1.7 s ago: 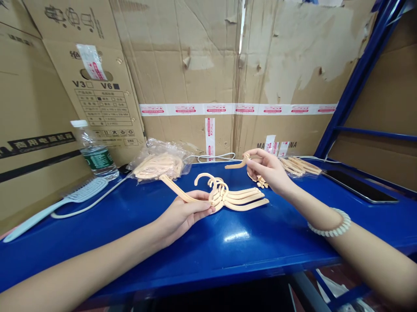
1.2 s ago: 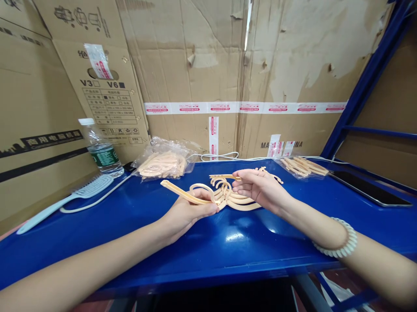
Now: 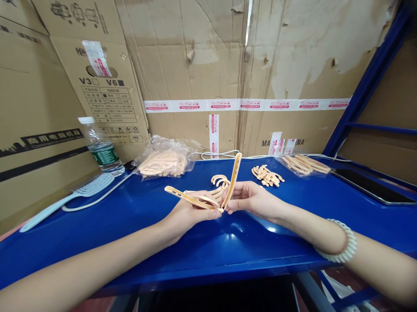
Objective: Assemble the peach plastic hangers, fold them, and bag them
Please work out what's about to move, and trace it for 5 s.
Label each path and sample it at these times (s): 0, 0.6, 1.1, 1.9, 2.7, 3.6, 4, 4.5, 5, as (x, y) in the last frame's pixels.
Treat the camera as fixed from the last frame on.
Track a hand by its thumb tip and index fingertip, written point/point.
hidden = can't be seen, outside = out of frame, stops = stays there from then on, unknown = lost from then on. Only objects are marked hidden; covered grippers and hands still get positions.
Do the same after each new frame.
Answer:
peach plastic hanger: (217, 208) (217, 209) (216, 206) (209, 186) (229, 210) (229, 207) (224, 199) (218, 179) (218, 177)
peach hanger arm piece: (233, 180) (232, 186) (233, 183) (238, 187) (249, 213) (246, 213) (233, 202) (234, 190) (234, 179)
peach plastic hanger: (227, 198) (227, 198) (227, 198) (227, 198) (227, 198) (229, 200) (224, 194) (218, 175) (218, 174)
peach plastic hanger: (228, 195) (228, 195) (228, 195) (228, 195) (228, 195) (229, 196) (224, 189) (218, 173) (218, 172)
stack of peach hangers: (222, 191) (222, 191) (222, 191) (222, 191) (222, 191) (227, 191) (223, 186) (217, 170) (218, 169)
left hand: (223, 215)/(218, 210) (224, 216)/(215, 209) (224, 211)/(213, 206) (204, 184)/(199, 180) (188, 215)/(183, 210) (228, 241)/(227, 205) (218, 206)/(212, 187) (213, 183)/(208, 172) (212, 190)/(211, 169)
right hand: (225, 208)/(220, 201) (224, 218)/(224, 209) (221, 215)/(220, 204) (251, 187)/(252, 182) (270, 211)/(268, 207) (254, 201)/(245, 195) (233, 201)/(233, 183) (224, 181)/(228, 170) (232, 158)/(228, 153)

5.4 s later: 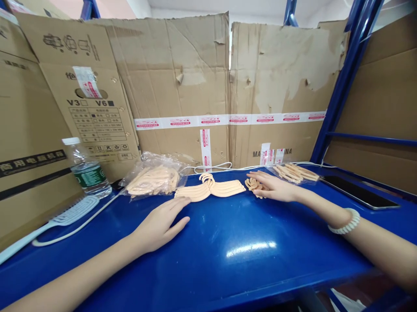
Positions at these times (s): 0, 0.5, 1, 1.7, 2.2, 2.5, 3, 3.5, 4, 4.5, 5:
small peach notched hanger tip: hidden hidden hidden hidden (254, 165) (254, 166) (244, 173) (253, 179) (249, 182) (250, 180) (253, 176)
left hand: (187, 218)/(192, 203) (188, 220)/(194, 205) (188, 213)/(197, 206) (185, 202)/(189, 200) (186, 202)/(193, 202) (185, 202)/(193, 201) (183, 204)/(191, 205) stops
right hand: (253, 194)/(246, 177) (246, 184)/(240, 180) (254, 169)/(250, 169) (246, 179)/(240, 180) (251, 165)/(248, 165) (253, 168)/(247, 168) (244, 189)/(248, 180) (243, 192)/(246, 190) (243, 193)/(247, 192) (241, 195)/(248, 192) (240, 192)/(250, 189)

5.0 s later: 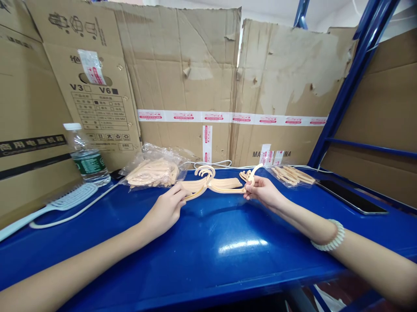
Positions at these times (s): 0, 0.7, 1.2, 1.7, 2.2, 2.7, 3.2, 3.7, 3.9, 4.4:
peach plastic hanger: (207, 186) (201, 183) (206, 211) (208, 207) stops
peach hanger arm piece: (227, 191) (224, 187) (230, 216) (231, 211) stops
small peach notched hanger tip: (253, 174) (257, 176) (261, 205) stops
left hand: (183, 199)/(192, 200) (180, 200)/(181, 202) (173, 213)/(178, 216) (171, 214)/(171, 215) (168, 214)/(167, 214) (166, 215)/(165, 215) (166, 215)/(163, 215) (166, 215)/(162, 215) (166, 216)/(162, 215) (175, 205)/(170, 207)
right hand: (239, 189)/(248, 186) (250, 172)/(248, 173) (266, 205)/(260, 204) (266, 208)/(268, 205) (264, 208)/(269, 204) (262, 207)/(269, 204) (261, 207)/(269, 203) (260, 206)/(268, 203) (260, 207)/(268, 204) (258, 203)/(268, 202)

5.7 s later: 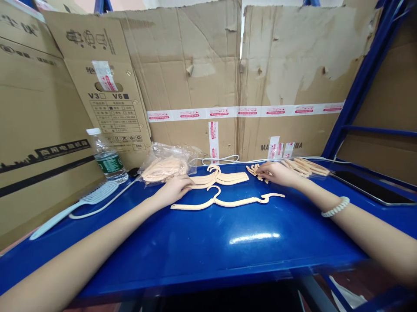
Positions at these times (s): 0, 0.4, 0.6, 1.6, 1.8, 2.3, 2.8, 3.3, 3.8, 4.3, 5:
peach plastic hanger: (216, 180) (216, 177) (213, 168) (217, 177) (217, 176) (214, 177) (215, 179) (217, 181) (216, 175) (214, 175) (215, 200)
small peach notched hanger tip: hidden (261, 160) (270, 155) (265, 161) (265, 165) (259, 170) (259, 169) (261, 168) (269, 163) (269, 162) (270, 197)
left hand: (191, 187)/(194, 187) (189, 186)/(190, 188) (189, 185)/(189, 186) (190, 190)/(196, 190) (189, 190)/(194, 191) (191, 190)/(193, 191) (190, 190)/(193, 191) (192, 191)/(194, 192) (196, 195)/(199, 194) (187, 194)/(187, 197) (184, 212)/(181, 216)
right hand: (259, 175)/(255, 177) (263, 161)/(261, 162) (270, 154)/(268, 154) (254, 177)/(256, 173) (254, 178)/(257, 178) (252, 180)/(255, 181) (252, 181)/(254, 180) (250, 181)/(258, 180) (253, 175)/(263, 174) (262, 162)/(259, 163) (274, 200)/(273, 199)

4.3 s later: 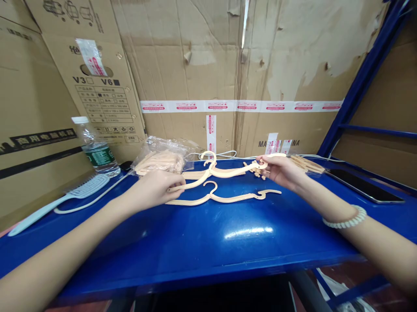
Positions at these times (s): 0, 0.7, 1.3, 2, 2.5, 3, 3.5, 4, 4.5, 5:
peach plastic hanger: (211, 171) (211, 196) (212, 197) (216, 195) (214, 193) stops
small peach notched hanger tip: (267, 159) (267, 194) (264, 197) hidden hidden (268, 188) stops
left hand: (183, 190)/(183, 192) (178, 208)/(176, 212) (172, 210)/(178, 200) (180, 204)/(182, 203) (176, 202)/(182, 196) (175, 200)/(179, 198) (177, 193)/(181, 184) (178, 187)/(182, 179) (180, 187)/(183, 185) (173, 181)/(180, 180)
right hand: (260, 159)/(258, 159) (271, 197)/(270, 195) (256, 198)/(248, 187) (249, 202)/(246, 197) (247, 193)/(245, 187) (260, 163)/(262, 168) (260, 163)/(262, 165) (257, 170)/(257, 171) (255, 174)/(255, 174) (257, 169)/(257, 171)

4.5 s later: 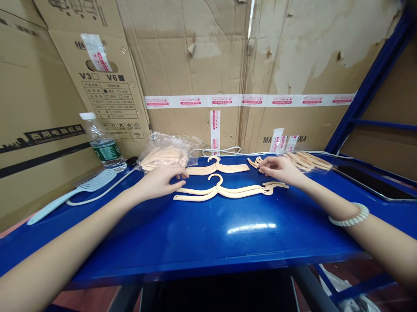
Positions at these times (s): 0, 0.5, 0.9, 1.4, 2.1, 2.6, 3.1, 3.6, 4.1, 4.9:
peach plastic hanger: (218, 169) (218, 169) (218, 169) (218, 169) (217, 169) (218, 168) (213, 171) (212, 157) (217, 165) (218, 167)
small peach notched hanger tip: hidden hidden hidden hidden hidden hidden (267, 164) (266, 156) (256, 155) (264, 156)
left hand: (185, 182)/(188, 179) (178, 175)/(184, 174) (175, 178)/(184, 176) (179, 179)/(187, 176) (186, 175)/(193, 175) (188, 176)/(195, 174) (188, 176)/(192, 177) (186, 171)/(188, 172) (189, 178)/(191, 178) (190, 178)/(195, 179)
right hand: (260, 170)/(259, 170) (261, 165)/(261, 166) (261, 166)/(259, 167) (262, 166)/(260, 167) (265, 163)/(262, 164) (268, 167)/(258, 163) (266, 167)/(262, 168) (271, 149)/(272, 150) (260, 164)/(265, 152) (257, 169)/(259, 170)

